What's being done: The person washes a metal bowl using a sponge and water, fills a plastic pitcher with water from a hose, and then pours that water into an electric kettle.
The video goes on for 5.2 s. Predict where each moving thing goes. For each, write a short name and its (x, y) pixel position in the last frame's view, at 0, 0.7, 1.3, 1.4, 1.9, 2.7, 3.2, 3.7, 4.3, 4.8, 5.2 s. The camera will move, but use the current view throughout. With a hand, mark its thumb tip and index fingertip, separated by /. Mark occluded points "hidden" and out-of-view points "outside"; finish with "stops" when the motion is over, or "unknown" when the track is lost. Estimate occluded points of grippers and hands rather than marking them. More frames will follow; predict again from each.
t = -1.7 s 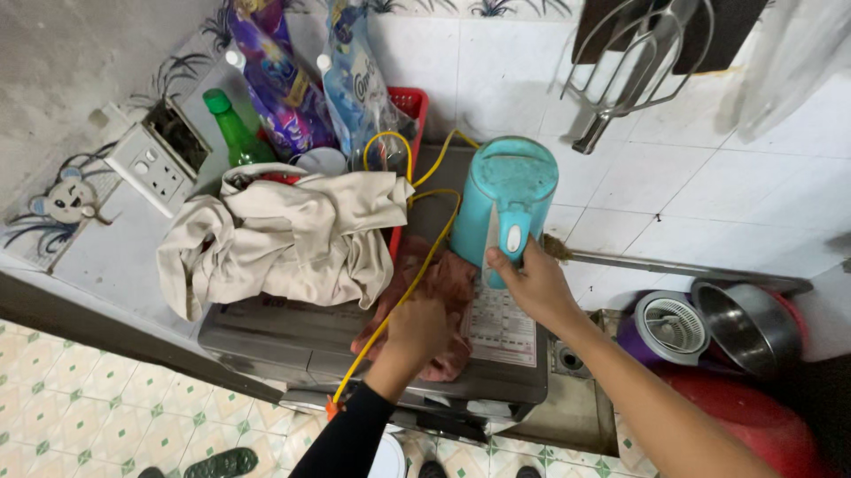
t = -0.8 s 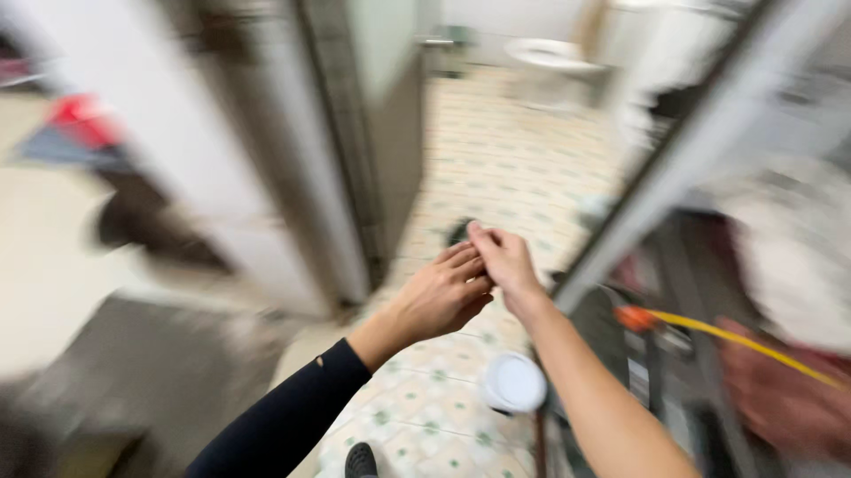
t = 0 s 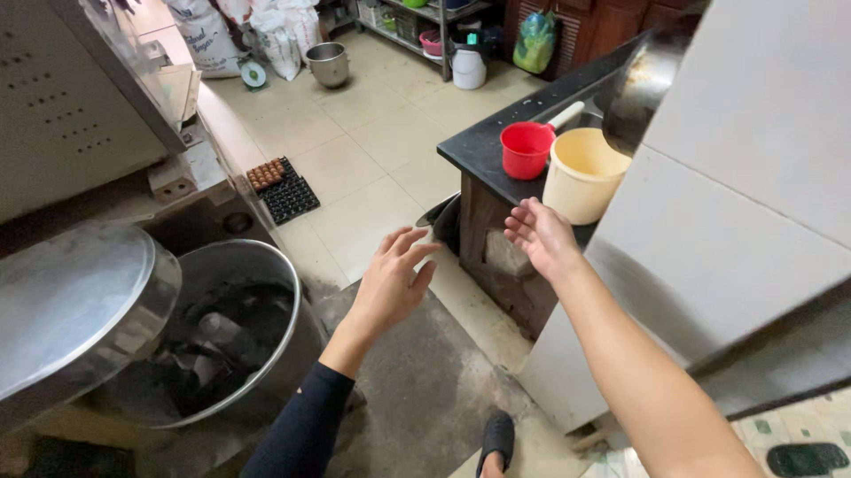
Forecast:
cream plastic pitcher: (584, 174) (575, 167) (528, 220) (563, 275) outside hidden outside outside outside outside outside
left hand: (432, 264)/(436, 246) (458, 143)/(464, 139) (524, 176)/(529, 173) (569, 220)/(575, 217) outside unknown
right hand: (532, 200)/(526, 207) (576, 178)/(578, 185) (580, 253)/(585, 265) (618, 314)/(620, 339) outside unknown

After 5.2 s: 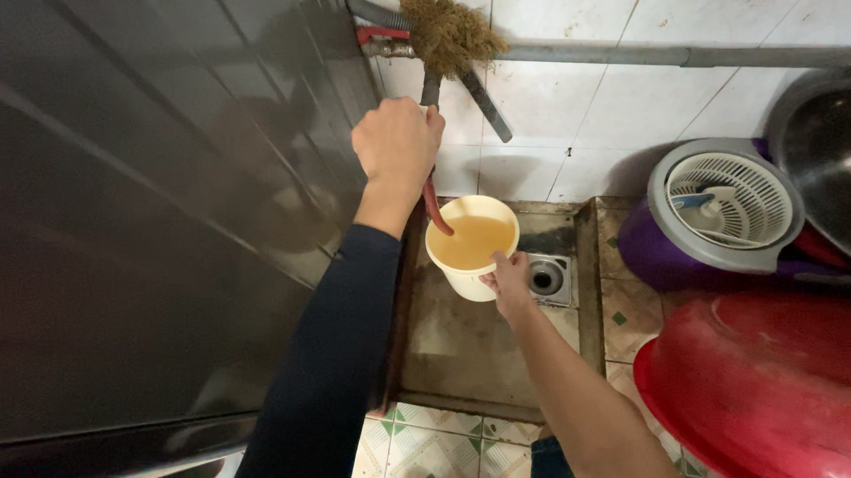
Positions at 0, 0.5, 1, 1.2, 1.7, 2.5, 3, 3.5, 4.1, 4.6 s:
cream plastic pitcher: (472, 246) (470, 248) (467, 250) (466, 251) (461, 250) (459, 253) (457, 256) (457, 256) (455, 258) (456, 263)
left hand: (434, 110)/(410, 128) (433, 110)/(411, 129) (434, 113)/(411, 130) (434, 111)/(412, 129) (433, 111)/(411, 129) (431, 111)/(409, 129) (434, 110)/(409, 127) (433, 112)/(408, 127) (433, 111)/(409, 125) (409, 133)/(422, 106)
right hand: (493, 253)/(502, 256) (494, 253)/(500, 255) (491, 256)/(499, 257) (490, 255)/(496, 257) (486, 252)/(492, 257) (483, 255)/(488, 255) stops

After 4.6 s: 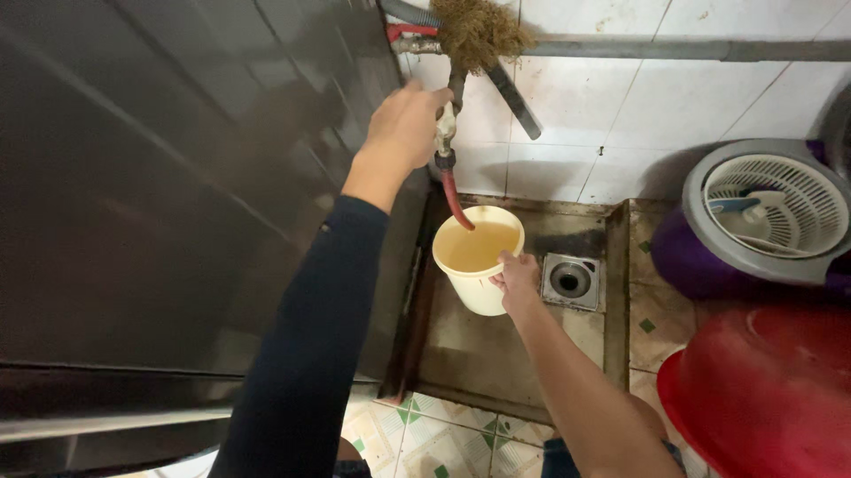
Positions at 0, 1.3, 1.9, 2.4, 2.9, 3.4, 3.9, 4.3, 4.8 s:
cream plastic pitcher: (477, 258) (485, 266) (530, 281) hidden hidden hidden hidden hidden hidden
left hand: (431, 125)/(445, 98) (446, 150)/(446, 85) (473, 249)/(451, 237) outside unknown
right hand: (500, 254)/(506, 254) (507, 265)/(515, 266) (575, 298)/(585, 308) unknown

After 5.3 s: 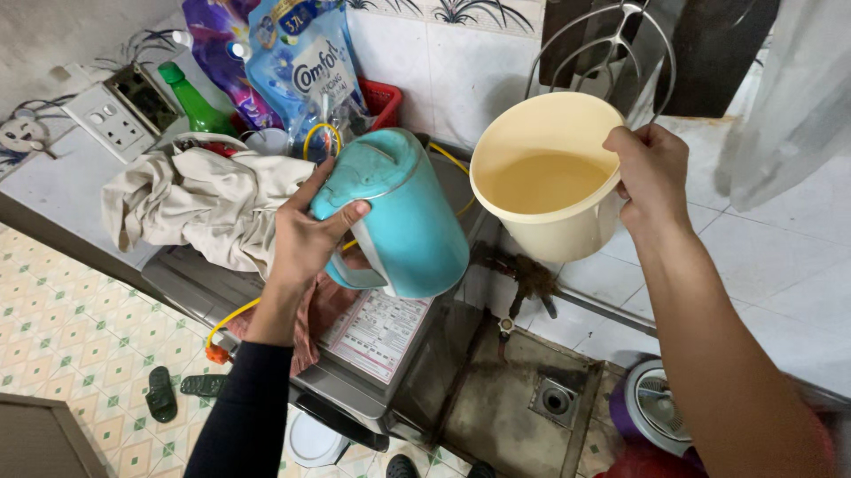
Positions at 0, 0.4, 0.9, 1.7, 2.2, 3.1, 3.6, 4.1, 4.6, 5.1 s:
cream plastic pitcher: (552, 175) (548, 179) (515, 165) (495, 111) (459, 89) (445, 71) (443, 67) (441, 64) (438, 62) (433, 58)
teal electric kettle: (396, 215) (396, 247) (395, 219) stops
left hand: (367, 208)/(337, 162) (377, 245)/(362, 193) (387, 218)/(339, 176) (336, 146)/(358, 152) (322, 152)/(352, 154) (322, 153)/(351, 154) (320, 152)/(349, 154) (322, 154)/(349, 152) (327, 153)/(350, 152) (329, 152)/(349, 152)
right hand: (612, 138)/(624, 146) (607, 145)/(616, 152) (572, 125)/(582, 135) (547, 58)/(556, 72) (498, 42)/(518, 54) (481, 29)/(501, 35) (475, 31)/(495, 35) (460, 33)/(482, 35) (453, 39)/(471, 42) (444, 46)/(461, 41)

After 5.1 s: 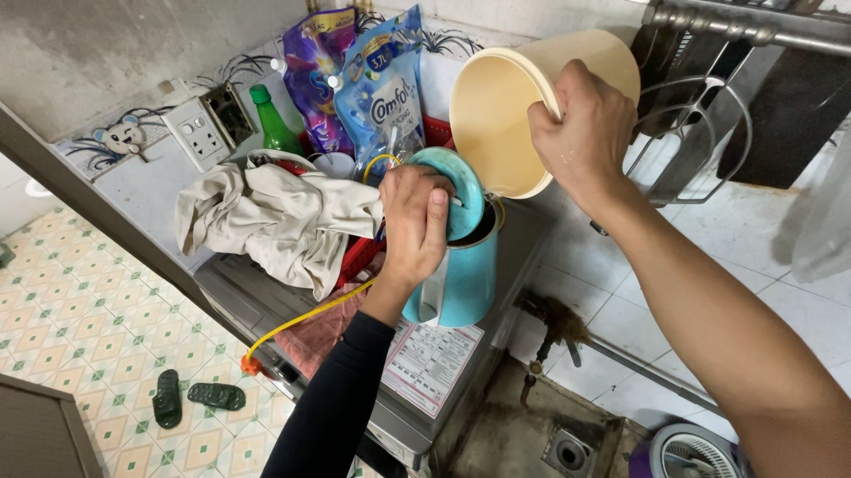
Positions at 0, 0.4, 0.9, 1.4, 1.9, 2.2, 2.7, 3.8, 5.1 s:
cream plastic pitcher: (535, 112) (534, 104) (533, 106) (534, 151) (586, 266) (578, 305) (404, 437) hidden outside
left hand: (441, 190)/(448, 190) (441, 191)/(448, 191) (440, 190)/(447, 190) (440, 187)/(450, 186) (470, 190)/(467, 203) (482, 178)/(467, 199) (308, 407)/(310, 409) unknown
right hand: (546, 102)/(566, 100) (543, 101)/(563, 98) (541, 104)/(561, 101) (592, 128)/(602, 145) (657, 259)/(659, 268) (651, 293)/(649, 298) (451, 384)/(448, 384) unknown

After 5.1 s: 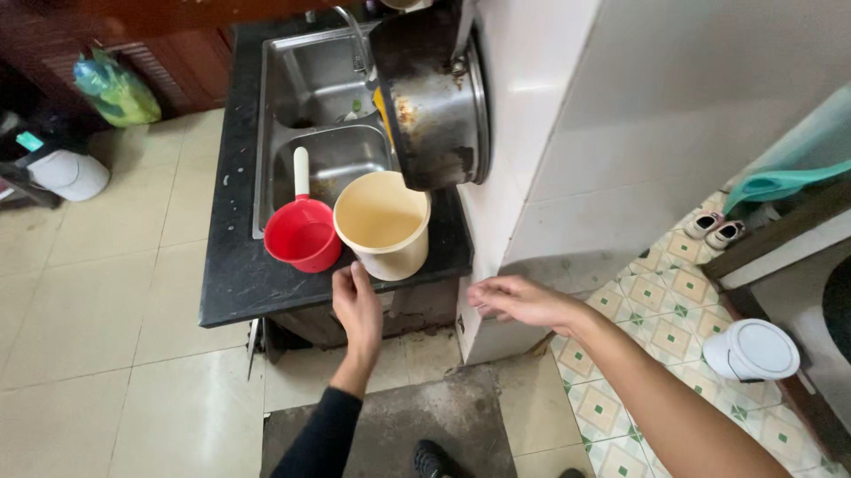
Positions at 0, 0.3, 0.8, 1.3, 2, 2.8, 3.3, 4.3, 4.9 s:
left hand: (354, 260)/(361, 269) (682, 342)/(683, 310) outside outside outside outside outside outside outside
right hand: (477, 289)/(468, 290) (642, 281)/(622, 268) outside outside outside outside outside outside outside

